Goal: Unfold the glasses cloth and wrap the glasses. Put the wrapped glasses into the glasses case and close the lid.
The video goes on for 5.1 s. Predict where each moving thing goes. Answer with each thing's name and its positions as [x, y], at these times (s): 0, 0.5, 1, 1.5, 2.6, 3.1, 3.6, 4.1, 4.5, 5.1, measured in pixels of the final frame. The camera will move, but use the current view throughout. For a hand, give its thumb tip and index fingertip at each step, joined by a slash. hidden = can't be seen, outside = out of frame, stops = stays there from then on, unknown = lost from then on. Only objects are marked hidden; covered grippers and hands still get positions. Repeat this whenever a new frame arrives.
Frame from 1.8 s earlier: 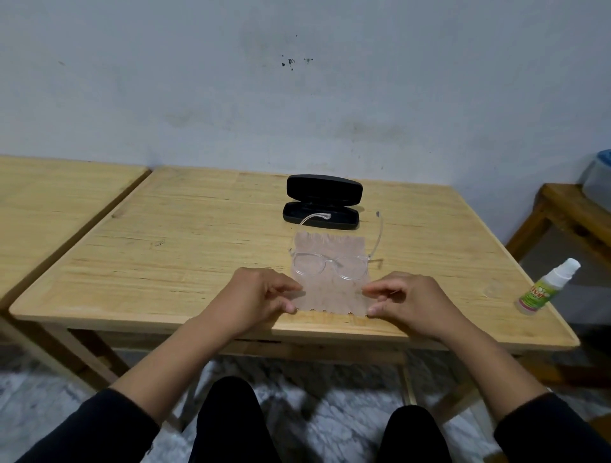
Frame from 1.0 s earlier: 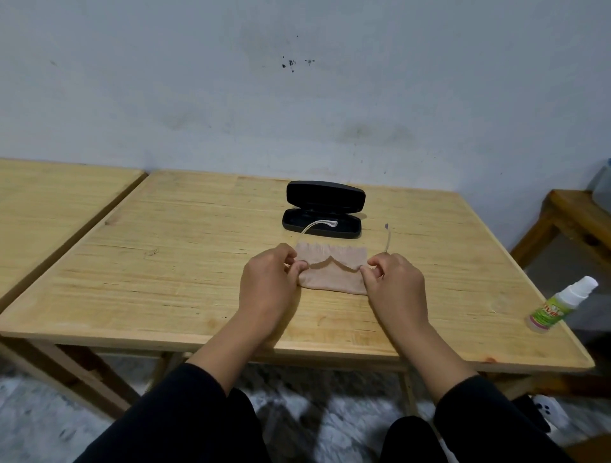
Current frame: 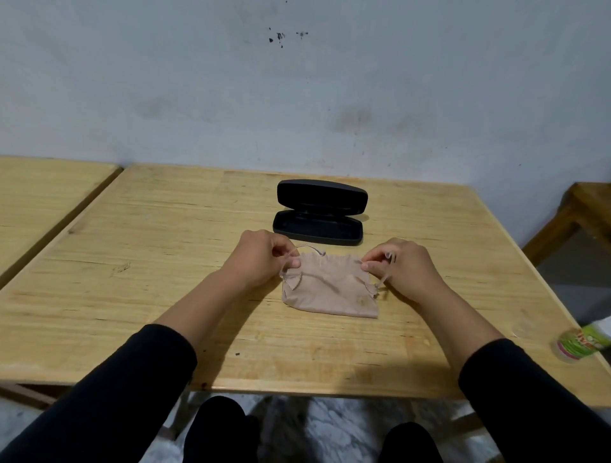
pinkish-beige glasses cloth: [330, 285] [330, 291] [329, 296] [332, 301] [332, 299] [321, 220] [319, 226] stops
clear-framed glasses: [332, 270] [332, 270] [331, 278] [327, 284] [330, 280] [321, 202] [320, 210] stops
left hand: [301, 262]/[299, 258] [292, 241]/[304, 259] [276, 261]/[288, 253] [289, 264]/[298, 262] [296, 282]/[299, 271] [292, 201]/[292, 194] [291, 210]/[295, 203] [289, 210]/[285, 199] [288, 235]/[274, 208] [285, 236]/[279, 217]
right hand: [360, 265]/[360, 258] [376, 254]/[364, 267] [395, 272]/[383, 264] [357, 288]/[352, 279] [363, 284]/[359, 274] [353, 207]/[350, 198] [348, 213]/[346, 208] [355, 207]/[355, 203] [364, 190]/[362, 183] [365, 207]/[361, 198]

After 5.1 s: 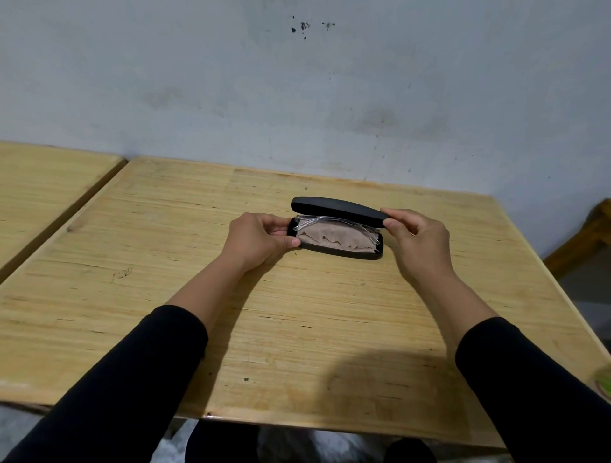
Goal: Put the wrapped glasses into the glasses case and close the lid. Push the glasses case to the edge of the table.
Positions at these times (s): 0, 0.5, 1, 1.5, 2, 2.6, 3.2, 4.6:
black glasses case: [337, 228] [337, 231] [335, 232] [335, 180] [330, 178] stops
small spray bottle with green label: [604, 384] [604, 384] [604, 384] hidden hidden hidden hidden outside
left hand: [299, 245]/[293, 224] [298, 240]/[291, 223] [300, 239]/[290, 215] [305, 185]/[296, 170] [301, 181]/[292, 167] [316, 171]/[300, 163] [474, 158]/[442, 126] [580, 378]/[576, 348]
right hand: [387, 219]/[382, 208] [383, 239]/[381, 224] [370, 250]/[382, 224] [368, 190]/[377, 173] [359, 187]/[369, 171] [367, 193]/[372, 178] [533, 196]/[561, 152] outside

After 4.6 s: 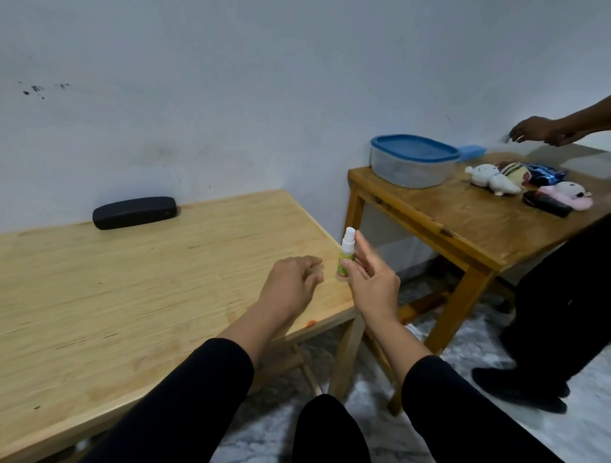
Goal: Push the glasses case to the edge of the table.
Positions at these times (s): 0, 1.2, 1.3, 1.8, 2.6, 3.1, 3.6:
small spray bottle with green label: [347, 256] [344, 254] [344, 254] [341, 257] [213, 188] [183, 188] [180, 185]
clear plastic bottle cap: [317, 271] [348, 232] [348, 232] [345, 234] [212, 168] [180, 172] [177, 168]
left hand: [323, 273]/[320, 257] [319, 269]/[314, 262] [320, 269]/[313, 257] [316, 268]/[311, 256] [159, 238]/[147, 231] [157, 236]/[144, 227] [156, 235]/[144, 225]
right hand: [344, 264]/[358, 234] [341, 259]/[346, 221] [337, 262]/[347, 222] [337, 260]/[343, 225] [214, 196]/[211, 162] [183, 194]/[178, 166] [179, 198]/[181, 156]

